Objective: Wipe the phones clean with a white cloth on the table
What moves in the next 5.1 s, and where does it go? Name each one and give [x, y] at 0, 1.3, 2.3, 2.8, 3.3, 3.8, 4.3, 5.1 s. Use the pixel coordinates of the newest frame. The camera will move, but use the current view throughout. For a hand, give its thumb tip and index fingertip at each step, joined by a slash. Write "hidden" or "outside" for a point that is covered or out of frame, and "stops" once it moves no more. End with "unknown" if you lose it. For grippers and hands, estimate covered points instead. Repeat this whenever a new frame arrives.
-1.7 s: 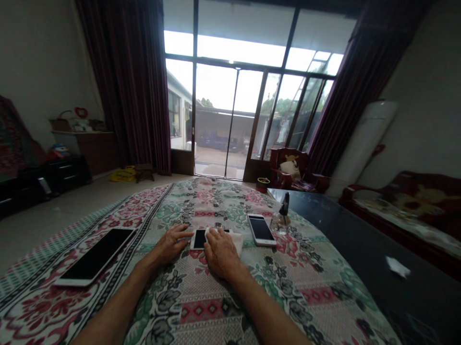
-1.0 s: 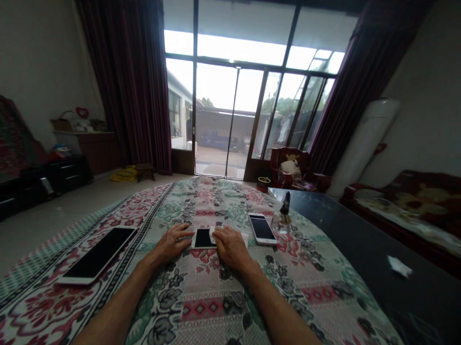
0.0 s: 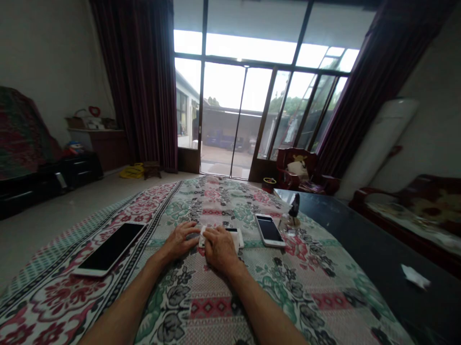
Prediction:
white cloth: [232, 240] [242, 250] [239, 251] [224, 236] [220, 237] [217, 235] [218, 234] [230, 226]
right hand: [208, 241]/[202, 240] [215, 244]/[212, 242] [212, 246]/[208, 244] [226, 242]/[222, 237] [222, 242]/[218, 241] [220, 239]/[214, 233] [221, 237]/[219, 229] [226, 233]/[224, 225]

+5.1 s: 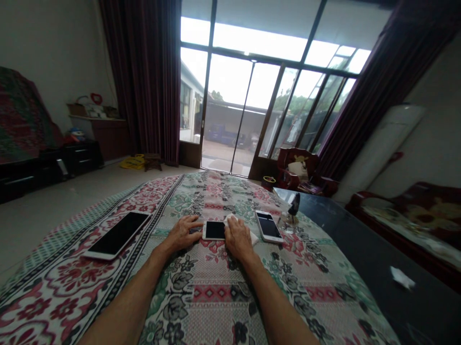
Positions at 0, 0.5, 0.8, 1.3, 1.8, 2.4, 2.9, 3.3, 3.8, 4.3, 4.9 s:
white cloth: [231, 220] [213, 223] [230, 219] [212, 219] [229, 218] [214, 220] [233, 218] [226, 220] [217, 225] [232, 223] [231, 224]
right hand: [227, 227]/[226, 219] [213, 232]/[208, 224] [225, 227]/[222, 220] [208, 226]/[207, 219] [226, 220]/[223, 218] [209, 230]/[208, 220] [231, 222]/[229, 217] [219, 232]/[219, 221] [213, 237]/[209, 227] [232, 231]/[229, 222] [230, 240]/[229, 222]

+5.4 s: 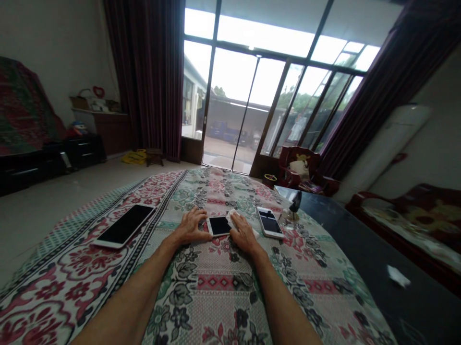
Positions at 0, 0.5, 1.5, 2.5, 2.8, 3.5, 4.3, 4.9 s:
white cloth: [231, 217] [229, 212] [234, 214] [241, 216] stops
white smartphone: [224, 225] [223, 223] [224, 225] [226, 224] [223, 223] [215, 214] stops
left hand: [210, 238]/[209, 219] [214, 235]/[210, 218] [215, 242]/[212, 222] [226, 235]/[227, 225] [222, 233]/[226, 221] [216, 223]/[219, 207] stops
right hand: [234, 230]/[229, 214] [233, 221]/[227, 212] [234, 222]/[229, 214] [245, 222]/[237, 212] [246, 221]/[238, 211] [236, 218]/[229, 207] [239, 216]/[232, 209] [232, 216]/[228, 210]

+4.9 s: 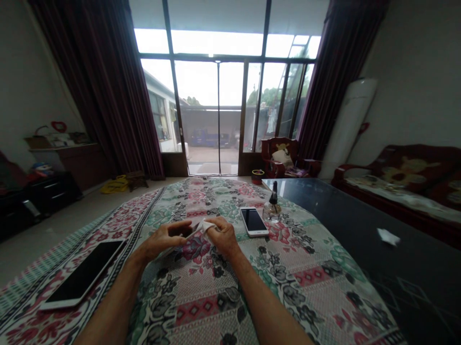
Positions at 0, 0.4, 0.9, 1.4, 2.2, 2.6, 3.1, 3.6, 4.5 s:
white cloth: [206, 226] [206, 227] [203, 228] [207, 228] [207, 229] [208, 231] [216, 259] stops
white smartphone: [187, 232] [186, 232] [185, 234] [186, 233] [189, 234] [185, 232] [183, 246] [181, 248] [179, 245]
left hand: [186, 240]/[192, 222] [186, 240]/[192, 222] [185, 241]/[192, 224] [183, 241]/[191, 224] [194, 239]/[193, 223] [192, 237]/[189, 224] [180, 234]/[178, 240] [176, 242]/[171, 246] [174, 240]/[168, 243]
right hand: [208, 227]/[202, 222] [208, 227]/[201, 223] [209, 230]/[201, 226] [210, 227]/[203, 224] [211, 228]/[204, 223] [211, 230]/[205, 228] [206, 241]/[203, 240] [183, 263]/[182, 272] [182, 267]/[184, 268]

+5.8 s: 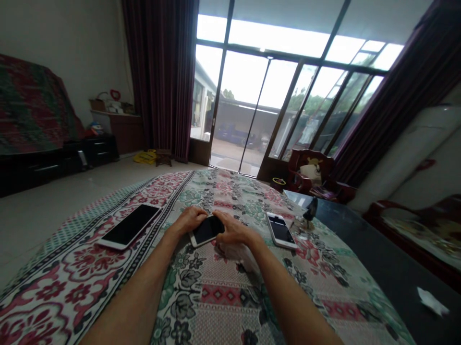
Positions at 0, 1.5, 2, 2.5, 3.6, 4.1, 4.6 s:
white smartphone: [207, 230] [276, 219] [281, 225] stops
white smartphone: [131, 225] [131, 225] [131, 225] [131, 225] [137, 223] [144, 219] [201, 235]
left hand: [207, 217]/[209, 221] [272, 223]/[277, 220] [275, 228]/[278, 221] [279, 230]/[281, 218] [143, 229]/[134, 218] [150, 226]/[142, 209] [208, 243]/[198, 227]
right hand: [217, 241]/[212, 213] [275, 228]/[286, 223] [280, 232]/[290, 231] [279, 236]/[288, 229] [147, 232]/[146, 220] [154, 231]/[156, 219] unknown

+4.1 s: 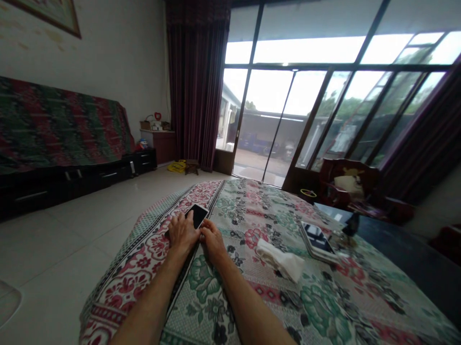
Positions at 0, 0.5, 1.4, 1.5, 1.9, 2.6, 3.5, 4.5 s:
white cloth: [281, 260] [281, 260] [281, 260] [281, 260] [283, 251] [278, 247] [256, 262] [253, 249]
white smartphone: [192, 219] [238, 238] [256, 246] [257, 245] [255, 245] [259, 248] stops
left hand: [198, 226]/[191, 211] [246, 246]/[235, 231] [259, 256]/[255, 236] [259, 257]/[255, 236] [262, 263]/[254, 234] [267, 254]/[260, 241] [254, 245]/[250, 234] [256, 247]/[259, 241]

